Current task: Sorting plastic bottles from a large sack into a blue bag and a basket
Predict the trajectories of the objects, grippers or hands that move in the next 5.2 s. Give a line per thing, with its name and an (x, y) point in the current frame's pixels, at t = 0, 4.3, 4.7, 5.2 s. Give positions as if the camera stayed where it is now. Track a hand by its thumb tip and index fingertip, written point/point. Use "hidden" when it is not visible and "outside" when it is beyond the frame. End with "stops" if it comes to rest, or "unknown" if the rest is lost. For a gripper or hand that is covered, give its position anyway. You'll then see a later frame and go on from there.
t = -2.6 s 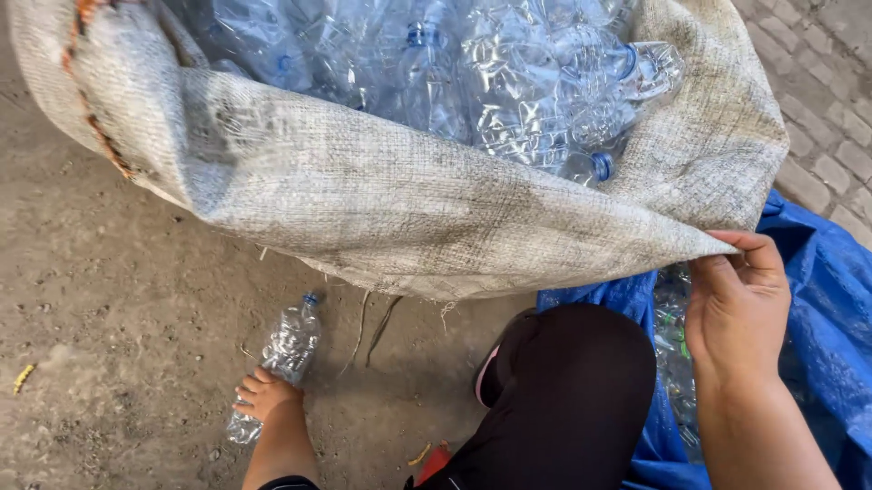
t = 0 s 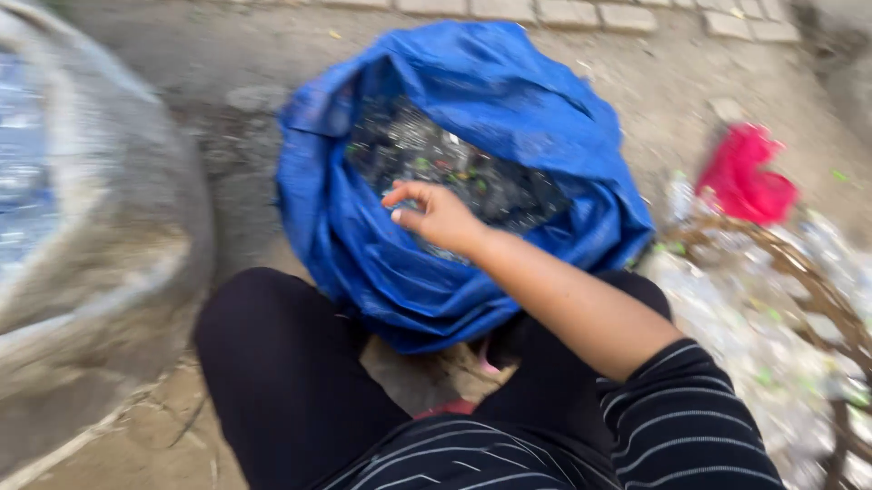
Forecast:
right hand: (395, 218)/(384, 203) (564, 202)/(560, 190) (562, 201)/(557, 190) (529, 205)/(525, 198)

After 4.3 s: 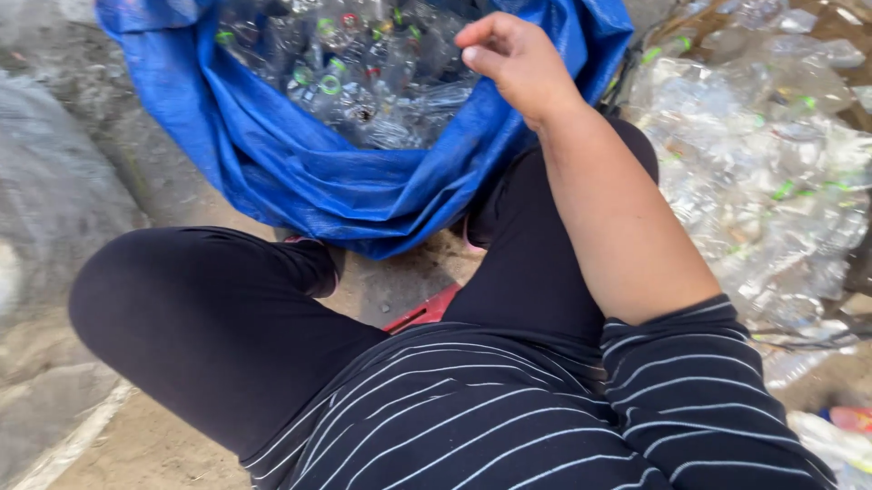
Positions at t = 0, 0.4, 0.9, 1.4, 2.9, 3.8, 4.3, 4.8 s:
small clear plastic bottle with green neck ring: hidden hidden hidden hidden (324, 50) (291, 45) outside outside
right hand: (473, 59)/(464, 43) (470, 59)/(461, 44) (447, 75)/(440, 67) (405, 100)/(410, 100) (340, 62)/(344, 21) (292, 25)/(279, 44) (325, 124)/(332, 114) outside

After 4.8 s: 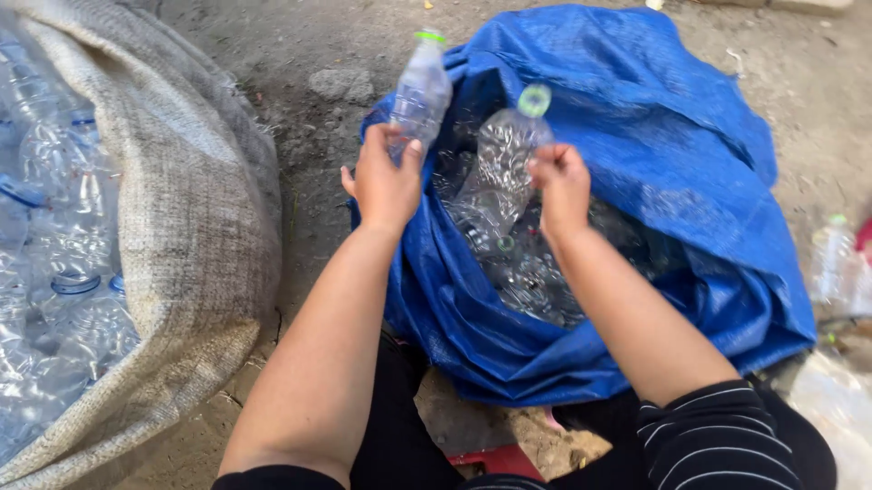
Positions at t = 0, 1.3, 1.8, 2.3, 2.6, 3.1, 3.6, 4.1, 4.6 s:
large clear plastic bottle with green neck ring: (501, 166) outside hidden hidden hidden hidden hidden hidden hidden
left hand: (419, 147)/(400, 136) (580, 201)/(581, 186) (443, 257)/(455, 228) (432, 293)/(421, 277) (499, 283)/(484, 267) (426, 251)/(423, 232) (461, 271)/(431, 237) (472, 278)/(445, 233) (475, 272)/(470, 248)
right hand: (533, 164)/(541, 154) outside unknown

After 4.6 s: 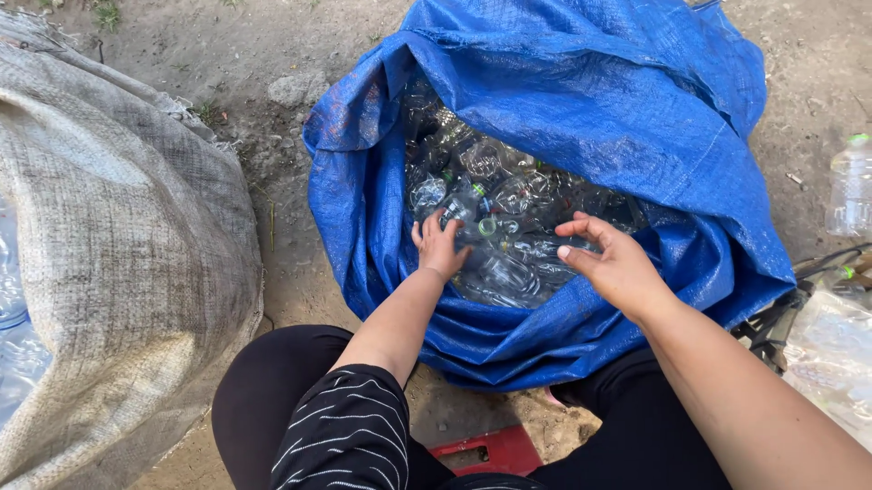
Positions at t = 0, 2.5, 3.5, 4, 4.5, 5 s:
dented clear patterned bottle with green neck ring: hidden hidden (506, 266) (486, 245) (552, 286) (536, 313)
left hand: (470, 251)/(461, 228) (444, 306)/(412, 285) (473, 272)/(465, 223) (482, 260)/(459, 220) (586, 294)/(551, 242) (554, 314)/(522, 267)
right hand: (565, 255)/(559, 230) (866, 359)/outside (581, 295)/(576, 272) (576, 286)/(577, 266) (564, 291)/(575, 243) (538, 307)/(544, 261)

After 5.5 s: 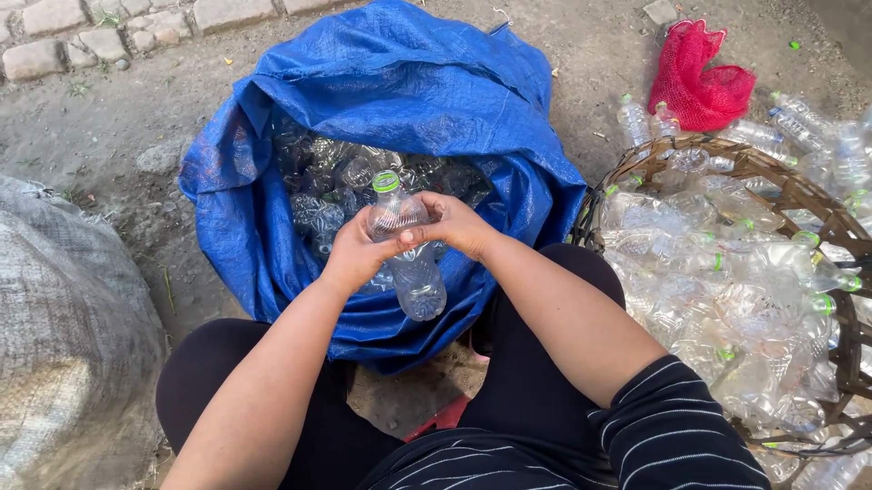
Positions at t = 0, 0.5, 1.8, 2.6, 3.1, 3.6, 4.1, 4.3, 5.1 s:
dented clear patterned bottle with green neck ring: (407, 248) (402, 247) (401, 254) (405, 235) (396, 230) (404, 219) (379, 192) (395, 173) (379, 171)
left hand: (419, 243)/(395, 225) (414, 245)/(392, 223) (407, 239)/(389, 230) (403, 235)/(390, 219) (390, 225)/(376, 217) (395, 219)/(384, 213) (370, 191)/(361, 189) (384, 203)/(366, 199) (394, 218)/(385, 221)
right hand: (404, 242)/(403, 210) (401, 228)/(400, 207) (401, 232)/(405, 219) (406, 204)/(411, 202) (400, 225)/(401, 207) (404, 217)/(411, 208) (405, 248)/(408, 220) (412, 232)/(420, 206) (409, 230)/(411, 203)

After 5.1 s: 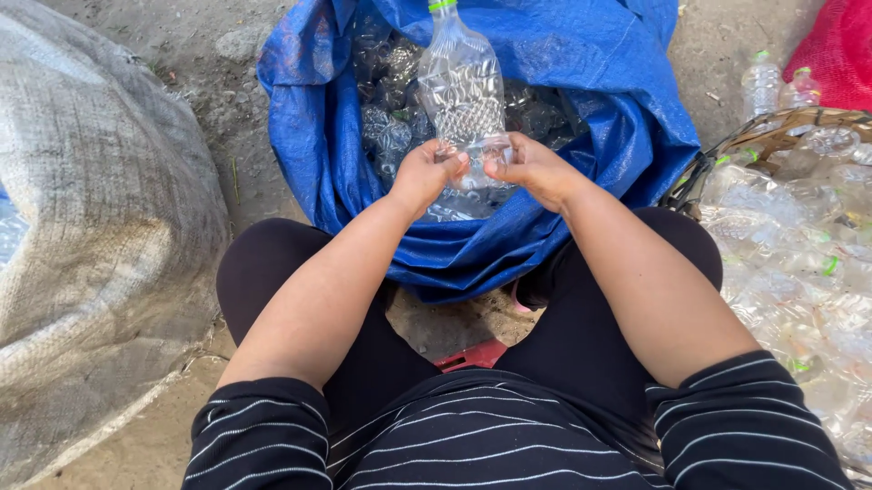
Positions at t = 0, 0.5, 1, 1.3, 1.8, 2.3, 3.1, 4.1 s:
dented clear patterned bottle with green neck ring: (462, 98) (468, 96) (470, 96) (470, 93) (472, 93) (479, 98) (478, 155) (450, 189)
left hand: (467, 154)/(457, 156) (484, 178)/(458, 149) (477, 170)/(447, 146) (482, 167)/(452, 148) (486, 160)/(456, 153) (480, 177)/(456, 159) (467, 184)/(458, 171) (451, 168)/(452, 143)
right hand: (483, 170)/(488, 141) (480, 177)/(490, 138) (484, 171)/(495, 143) (482, 163)/(494, 147) (482, 158)/(494, 151) (486, 157)/(494, 144) (497, 131)/(506, 107) (456, 175)/(453, 148)

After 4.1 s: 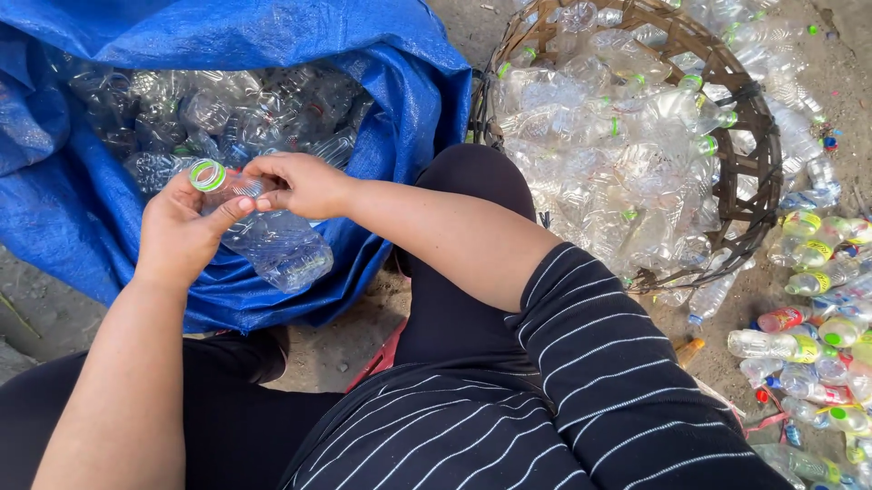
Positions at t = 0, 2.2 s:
left hand: (247, 208)/(233, 182) (80, 207)/(68, 194)

